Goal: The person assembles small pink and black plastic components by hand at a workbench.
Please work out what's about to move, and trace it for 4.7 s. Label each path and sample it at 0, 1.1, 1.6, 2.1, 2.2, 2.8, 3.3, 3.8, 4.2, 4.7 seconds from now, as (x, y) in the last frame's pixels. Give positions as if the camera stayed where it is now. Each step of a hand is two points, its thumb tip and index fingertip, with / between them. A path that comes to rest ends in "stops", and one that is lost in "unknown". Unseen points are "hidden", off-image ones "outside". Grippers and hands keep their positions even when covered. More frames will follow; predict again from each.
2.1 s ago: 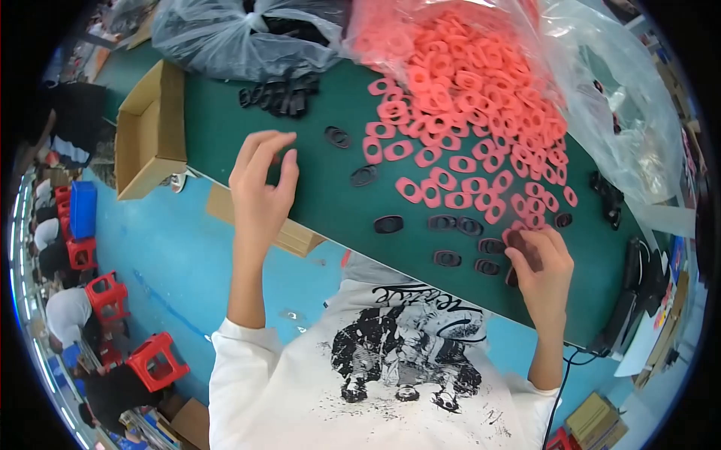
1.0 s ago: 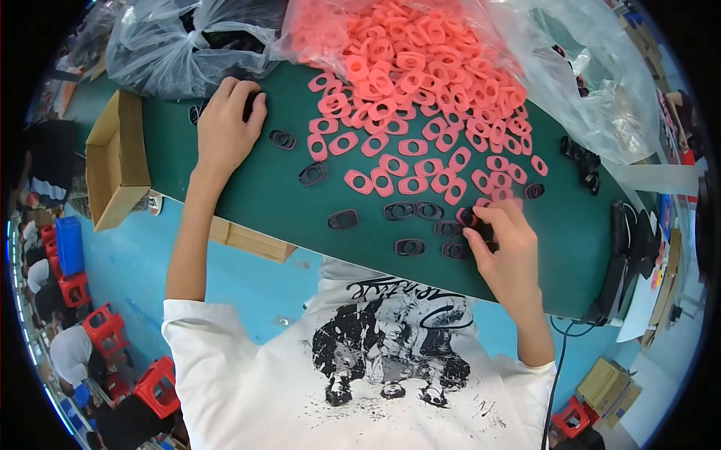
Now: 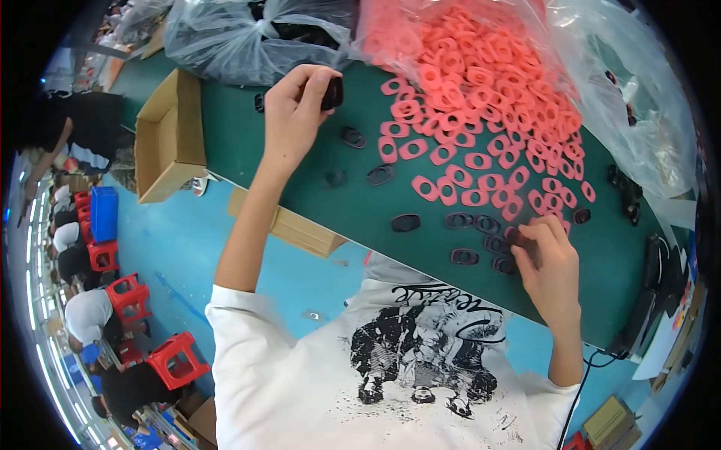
black oval plastic piece: (515, 236) (529, 218) stops
black oval plastic piece: (332, 92) (323, 134) (333, 131) (340, 133) (334, 131) (327, 121) (327, 115) (389, 129) (391, 147) (392, 148)
black oval plastic piece: hidden hidden hidden hidden hidden hidden hidden (297, 169) (283, 177) (268, 187)
left hand: (324, 68)/(338, 81) (328, 138)/(321, 130) (340, 142)/(333, 128) (349, 149)/(339, 136) (345, 146)/(335, 134) (330, 135)/(325, 123) (325, 126)/(322, 121) (387, 128)/(382, 123) (307, 165)/(301, 134) (294, 196)/(279, 160)
right hand: (518, 251)/(525, 234) (354, 258)/(345, 241) (433, 188)/(421, 184) (432, 197)/(432, 191) (425, 201)/(424, 195) (425, 198)/(424, 189) (417, 196)/(420, 185) (393, 159)/(392, 120) (404, 163)/(396, 140) (402, 166)/(397, 151)

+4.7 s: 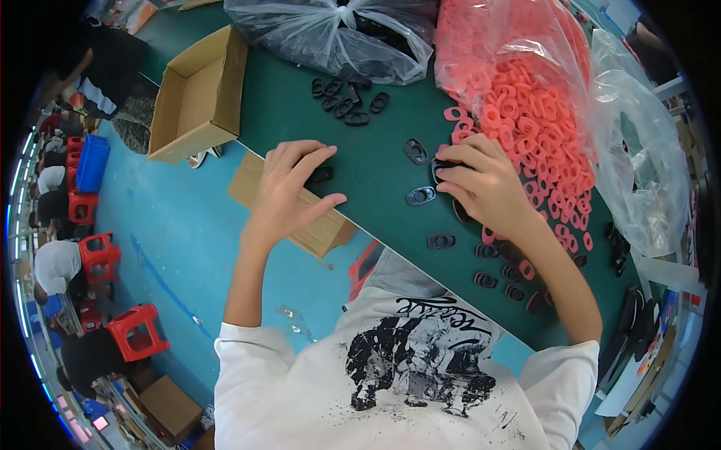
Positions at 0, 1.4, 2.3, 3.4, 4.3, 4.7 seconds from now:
black oval plastic piece: (442, 170) (440, 172) (444, 186) stops
black oval plastic piece: (321, 175) (393, 141) (456, 157) (458, 158) (442, 152) (438, 150)
black oval plastic piece: hidden hidden hidden hidden (595, 280) (574, 294)
left hand: (336, 191)/(333, 150) (390, 154)/(396, 129) (455, 151)/(450, 149) (413, 157)/(439, 157) (426, 155)/(436, 145) (427, 154)/(436, 144)
right hand: (447, 188)/(448, 174) (446, 191)/(434, 156) (545, 197)/(540, 182) (628, 290)/(630, 279) (583, 290)/(591, 278) (566, 298)/(575, 284)

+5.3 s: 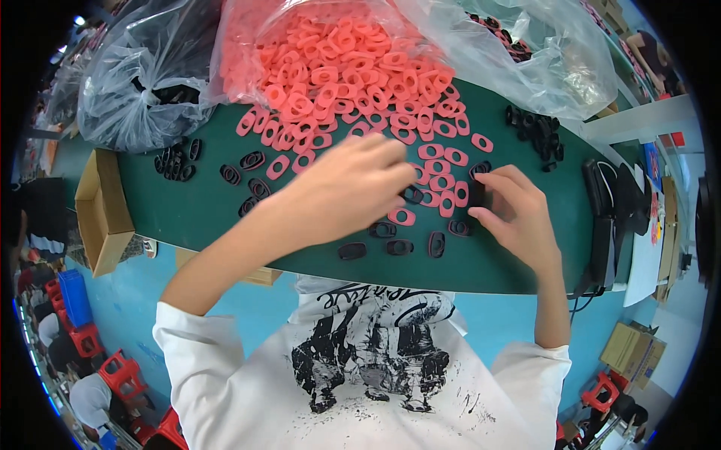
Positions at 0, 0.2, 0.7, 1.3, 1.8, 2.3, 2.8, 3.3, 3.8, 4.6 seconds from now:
black oval plastic piece: (411, 195) (412, 196) (410, 203) (404, 217) (409, 216) (413, 215) (421, 211) hidden hidden (415, 199)
black oval plastic piece: (477, 193) (462, 191) (463, 194) (463, 196) (463, 194) (469, 191) stops
black oval plastic piece: hidden hidden hidden hidden hidden hidden hidden (542, 173) (508, 195) (505, 191)
left hand: (387, 204)/(397, 181) (400, 207)/(410, 185) (401, 224)/(394, 203) (382, 227)/(390, 223) (379, 236)/(396, 224) (380, 234)/(394, 223) (388, 223)/(412, 208) (386, 225)/(409, 211) stops
right hand: (475, 214)/(474, 177) (461, 208)/(460, 173) (461, 217)/(462, 186) (458, 215)/(462, 183) (450, 215)/(455, 183) (453, 209)/(457, 176) (466, 207)/(466, 173) (535, 183)/(541, 173) (500, 210)/(510, 186) (498, 197)/(505, 181)

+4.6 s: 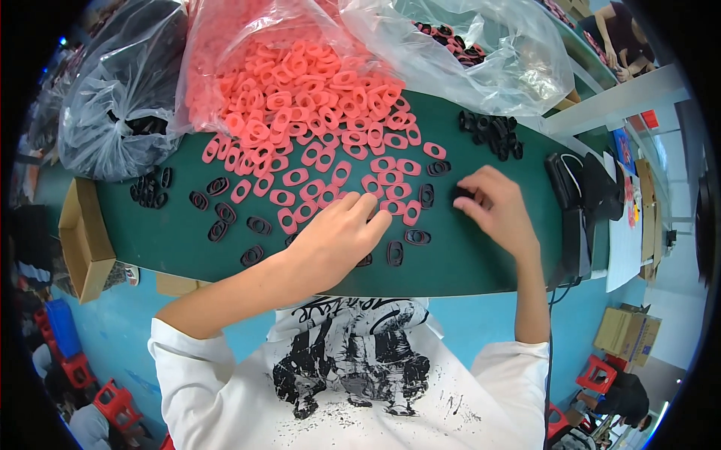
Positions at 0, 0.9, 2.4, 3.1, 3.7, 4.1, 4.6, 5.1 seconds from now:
black oval plastic piece: (373, 210) (370, 227) stops
black oval plastic piece: (462, 195) (441, 159) (437, 167) stops
black oval plastic piece: hidden (149, 194) (158, 203) (162, 208) (185, 211) (266, 217) (301, 186) (329, 188)
left hand: (351, 241)/(370, 227) (159, 195)/(145, 178) (162, 207)/(154, 194) (168, 209)/(161, 195) (196, 216)/(182, 200) (271, 228)/(267, 206) (310, 199)/(297, 183) (335, 206)/(320, 192)
right hand: (458, 201)/(464, 185) (443, 154)/(451, 144) (477, 210)/(477, 183) (431, 219)/(411, 209) (436, 227)/(421, 209) (438, 230)/(426, 210) (430, 231)/(422, 213) (424, 234)/(417, 213)

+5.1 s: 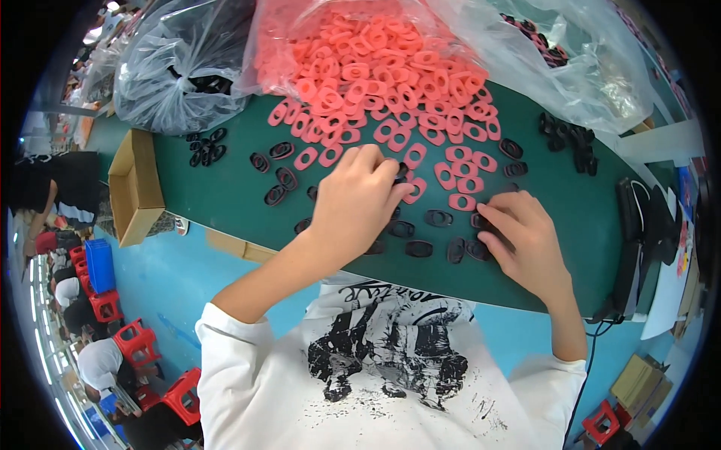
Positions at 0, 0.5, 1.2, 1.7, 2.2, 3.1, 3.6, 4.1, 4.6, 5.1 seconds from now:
black oval plastic piece: (400, 171) (409, 176) (418, 180) (416, 183) (425, 181) hidden hidden hidden (433, 188) (431, 187)
black oval plastic piece: hidden hidden (583, 173) (533, 218) (491, 196) (474, 197) (469, 204) (463, 204) stops
left hand: (403, 190)/(390, 174) (407, 191)/(398, 174) (412, 193)/(407, 176) (408, 195)/(403, 182) (394, 196)/(405, 180) (410, 201)/(421, 185) (417, 201)/(426, 187) (420, 200)/(428, 186) (421, 194)/(423, 183) (419, 195)/(425, 177)
right hand: (489, 236)/(486, 213) (488, 233)/(484, 212) (575, 170)/(583, 164) (534, 230)/(535, 207) (494, 213)/(484, 183) (488, 191)/(478, 180) (475, 202)/(483, 194) (468, 210)/(470, 202) (516, 191)/(516, 180) (582, 182)/(593, 168)

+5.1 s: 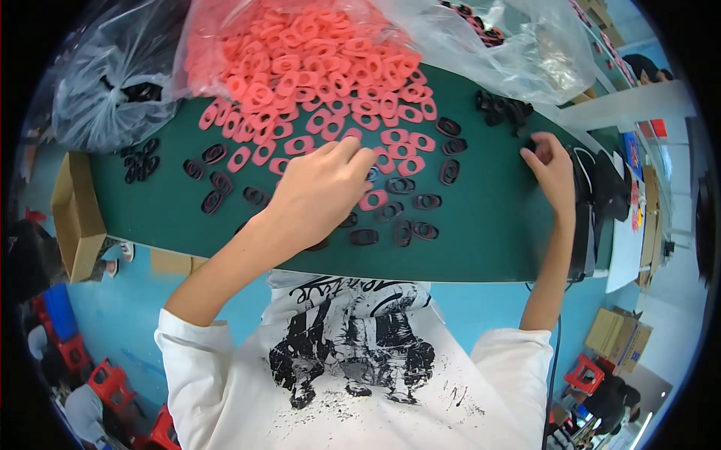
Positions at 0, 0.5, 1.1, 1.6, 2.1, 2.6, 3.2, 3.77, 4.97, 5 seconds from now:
black oval plastic piece: (530, 146) (491, 198) (465, 197) (374, 202) (390, 197) (387, 197) (383, 197) hidden (404, 186) (404, 186)
black oval plastic piece: hidden hidden hidden hidden hidden hidden (170, 175) (260, 194) (287, 200) (287, 201)
left hand: (359, 184)/(364, 165) (294, 190)/(300, 161) (217, 207)/(216, 183) (193, 213)/(189, 193) (376, 425)/(377, 413) (207, 204)/(202, 188) (172, 188)/(166, 167) (277, 201)/(263, 182) (280, 220)/(276, 208) (280, 220)/(277, 208)
right hand: (523, 154)/(534, 140) (470, 207)/(493, 188) (469, 198)/(459, 181) (386, 198)/(385, 191) (404, 197)/(394, 189) (400, 192)/(392, 184) (395, 196)/(386, 188) (485, 172)/(480, 160) (509, 151)/(510, 139) (508, 154)/(509, 141)

